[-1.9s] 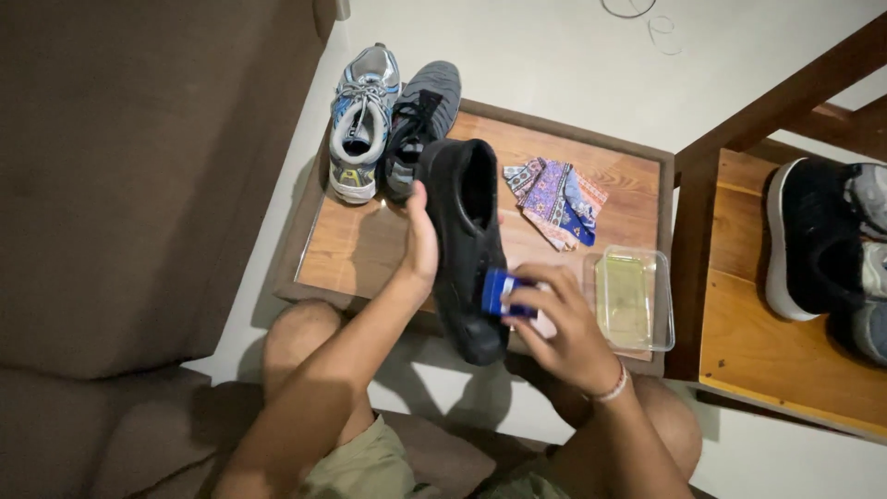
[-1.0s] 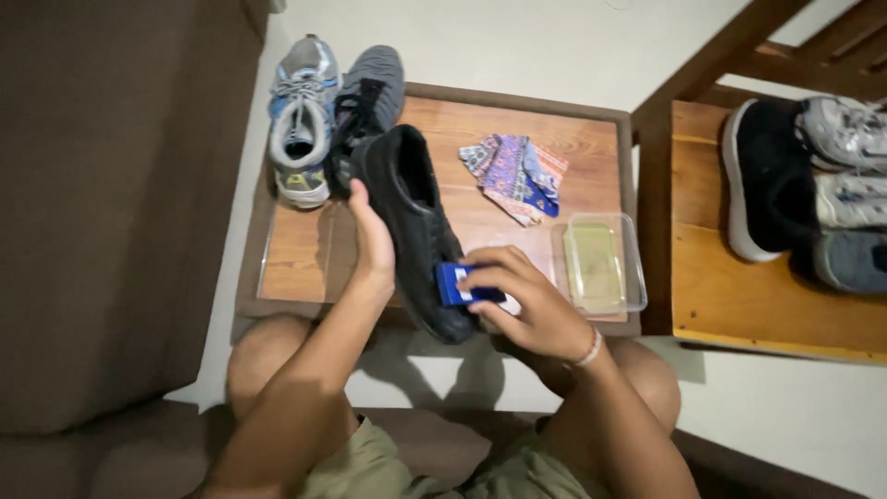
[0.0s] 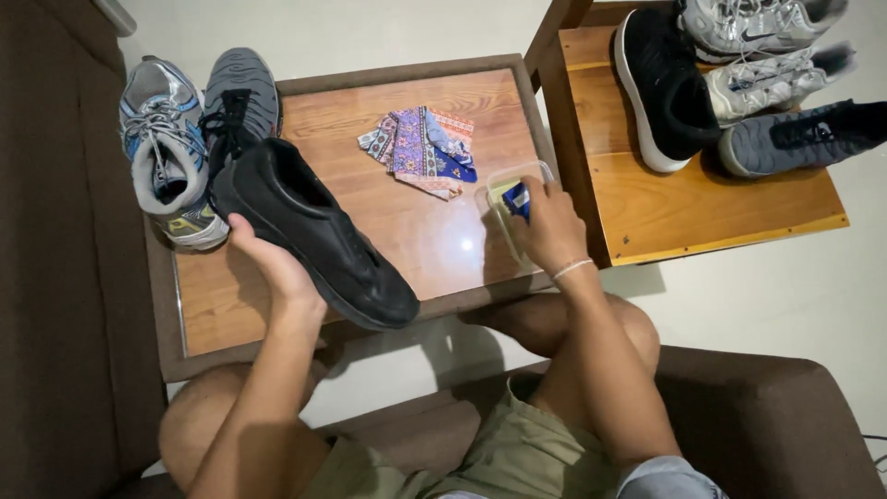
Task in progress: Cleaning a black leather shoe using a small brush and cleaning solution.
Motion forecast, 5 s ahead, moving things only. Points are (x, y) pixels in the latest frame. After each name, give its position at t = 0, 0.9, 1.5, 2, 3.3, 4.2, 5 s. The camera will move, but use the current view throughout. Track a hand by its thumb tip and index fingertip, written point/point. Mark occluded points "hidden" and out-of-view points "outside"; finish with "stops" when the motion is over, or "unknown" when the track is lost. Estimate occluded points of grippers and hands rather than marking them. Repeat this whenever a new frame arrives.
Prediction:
black leather shoe: (316, 236) (359, 232) (349, 223) (372, 242) (283, 211) (275, 220) (303, 227)
small blue brush: (518, 201) (381, 236) (373, 249) (380, 219) (371, 296) (380, 276) (535, 189)
left hand: (265, 169)/(290, 182) (312, 213)/(311, 203) (306, 201)/(295, 178) (340, 204)/(318, 176) (188, 195)/(216, 174) (169, 196)/(198, 176) (182, 194)/(245, 165)
right hand: (513, 221)/(523, 183) (386, 252)/(364, 228) (381, 267)/(354, 246) (381, 239)/(366, 219) (379, 308)/(364, 303) (387, 295)/(372, 283) (527, 207)/(539, 164)

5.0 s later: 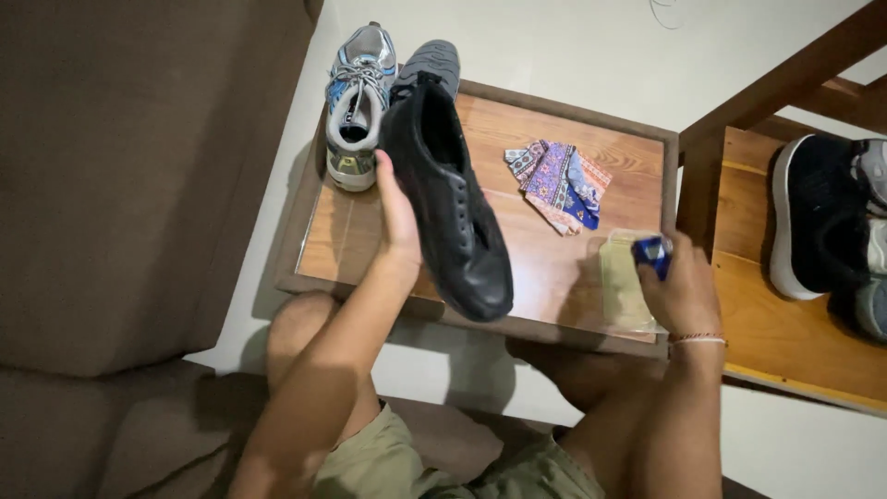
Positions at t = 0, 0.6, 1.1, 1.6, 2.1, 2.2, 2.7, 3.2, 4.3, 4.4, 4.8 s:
black leather shoe: (446, 204) (497, 248) (500, 244) (501, 245) (500, 256) (508, 272) (509, 276) (502, 253) (459, 204) (470, 210) (470, 208)
small blue brush: (653, 255) (542, 254) (538, 256) (544, 254) (548, 237) (583, 208) (586, 208) (548, 225) (499, 280) (516, 250) (504, 263)
left hand: (376, 138)/(421, 134) (476, 173)/(469, 176) (506, 193)/(509, 195) (516, 200)/(520, 204) (528, 217)/(512, 214) (533, 234)/(519, 231) (527, 242)/(520, 231) (513, 212)/(504, 211) (441, 166)/(420, 157) (456, 167)/(438, 162) (450, 164)/(428, 151)
right hand: (638, 268)/(666, 234) (538, 271)/(539, 236) (530, 276)/(529, 247) (541, 268)/(543, 241) (542, 256)/(544, 235) (572, 227)/(582, 202) (576, 222)/(586, 200) (541, 242)/(541, 222) (505, 299)/(491, 278) (516, 268)/(509, 245) (507, 280)/(496, 263)

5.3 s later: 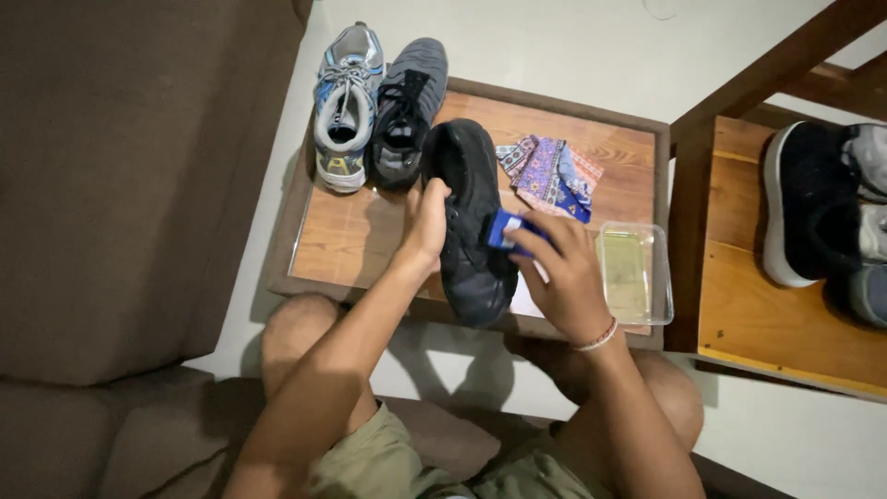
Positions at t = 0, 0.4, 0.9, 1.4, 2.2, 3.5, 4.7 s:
black leather shoe: (471, 222) (475, 228) (480, 232) (482, 239) (484, 234) (455, 207) (464, 217)
small blue brush: (517, 234) (519, 237) (517, 229) (506, 241) (515, 239) (522, 233) (488, 268)
left hand: (453, 179)/(442, 173) (464, 187)/(448, 179) (469, 191)/(460, 191) (471, 198)/(461, 188) (471, 198)/(462, 210) (428, 179)/(426, 172) (452, 179)/(430, 157)
right hand: (516, 251)/(507, 232) (517, 251)/(509, 230) (515, 245)/(508, 225) (504, 257)/(497, 240) (513, 256)/(508, 237) (523, 250)/(505, 223) (490, 280)/(469, 265)

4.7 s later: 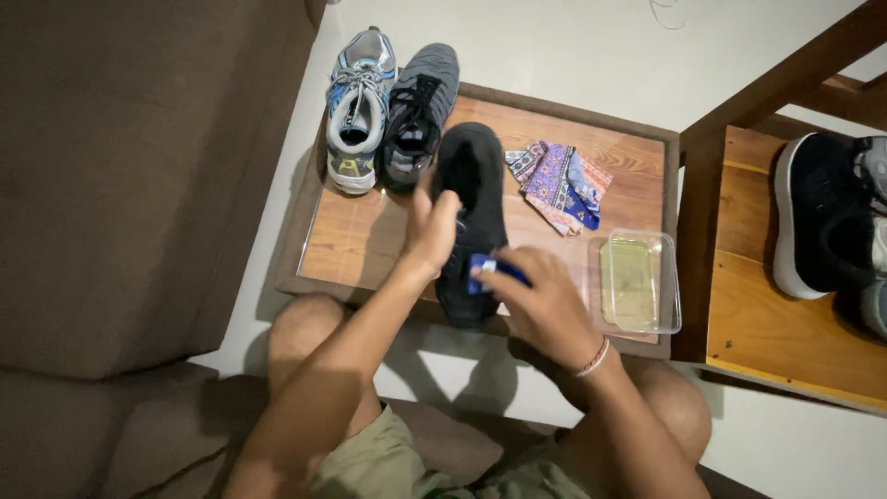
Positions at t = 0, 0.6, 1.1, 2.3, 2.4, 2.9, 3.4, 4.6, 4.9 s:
black leather shoe: (473, 223) (493, 261) (504, 252) (497, 225) (500, 224) (497, 224) (515, 229) (509, 225) (505, 225)
small blue brush: (496, 274) (545, 228) (567, 217) (602, 226) (668, 232) (644, 247) (585, 222) (544, 231) (544, 229)
left hand: (462, 185)/(440, 162) (499, 220)/(497, 212) (503, 210)/(505, 200) (478, 199)/(492, 174) (479, 199)/(493, 173) (471, 210)/(492, 171) (486, 220)/(514, 183) (481, 220)/(511, 179) (479, 216)/(505, 175)
right hand: (497, 286)/(477, 271) (541, 244)/(534, 217) (559, 233)/(558, 208) (597, 236)/(604, 214) (652, 240)/(697, 206) (630, 257)/(655, 229) (575, 236)/(592, 197) (532, 253)/(530, 220) (538, 244)/(541, 220)

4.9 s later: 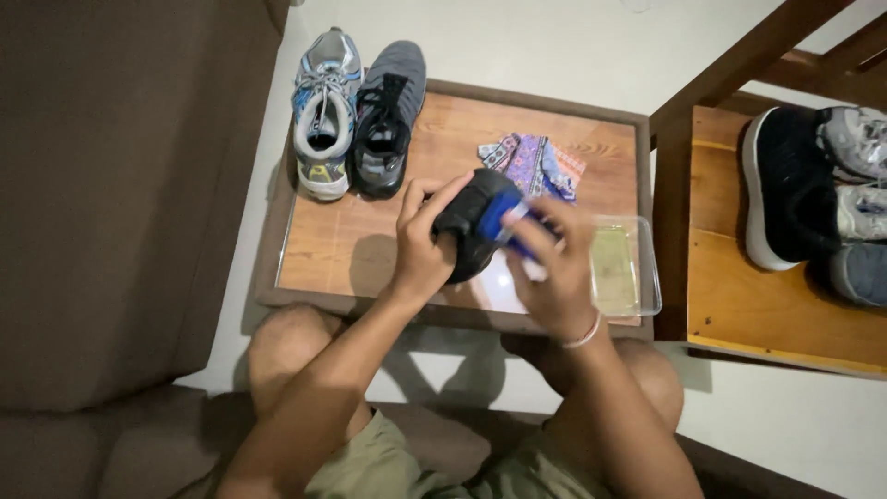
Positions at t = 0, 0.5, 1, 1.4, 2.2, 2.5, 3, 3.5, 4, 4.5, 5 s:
black leather shoe: (474, 223) (456, 216) (453, 229) (452, 235) (466, 259) (462, 255) (456, 240) (431, 209) (422, 203) (439, 217) (474, 256)
small blue brush: (511, 225) (457, 257) (467, 253) (468, 271) (486, 233) (479, 234) (488, 243) (466, 272) (625, 250) (628, 248) (528, 241)
left hand: (449, 216)/(469, 173) (433, 198)/(448, 165) (419, 189)/(427, 176) (428, 188)/(436, 180) (449, 191)/(450, 199) (440, 191)/(445, 193) (422, 186)/(428, 180) (386, 169)/(389, 161) (399, 171)/(389, 159) (405, 178)/(402, 164) (456, 209)/(458, 204)
right hand: (508, 240)/(506, 216) (462, 263)/(448, 256) (470, 265)/(458, 251) (476, 278)/(462, 263) (485, 253)/(479, 231) (483, 251)/(473, 233) (485, 259)/(475, 240) (471, 287)/(455, 279) (615, 266)/(641, 231) (613, 262)/(638, 235) (518, 262)/(521, 223)

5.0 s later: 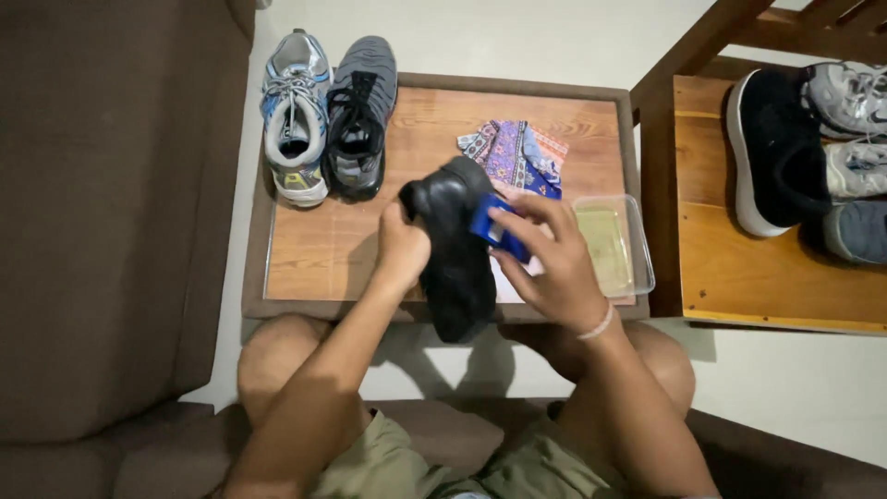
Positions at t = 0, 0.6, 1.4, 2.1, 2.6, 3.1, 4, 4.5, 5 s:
black leather shoe: (453, 247) (459, 259) (412, 209) (450, 246) (435, 229) (432, 226) (439, 228) stops
small blue brush: (500, 227) (491, 210) (461, 272) (464, 197) (461, 225) (461, 235) (455, 250) (457, 245) (457, 266)
left hand: (429, 200)/(432, 194) (425, 197)/(419, 185) (379, 170)/(379, 159) (417, 190)/(423, 187) (401, 178)/(398, 170) (393, 176)/(400, 169) (395, 182)/(389, 179) (401, 187)/(388, 169) (403, 183)/(378, 159)
right hand: (494, 249)/(491, 210) (492, 228)/(477, 208) (463, 284)/(451, 278) (465, 217)/(450, 197) (459, 242)/(448, 225) (461, 253)/(446, 238) (461, 268)/(441, 260) (461, 259)/(443, 250) (463, 282)/(446, 273)

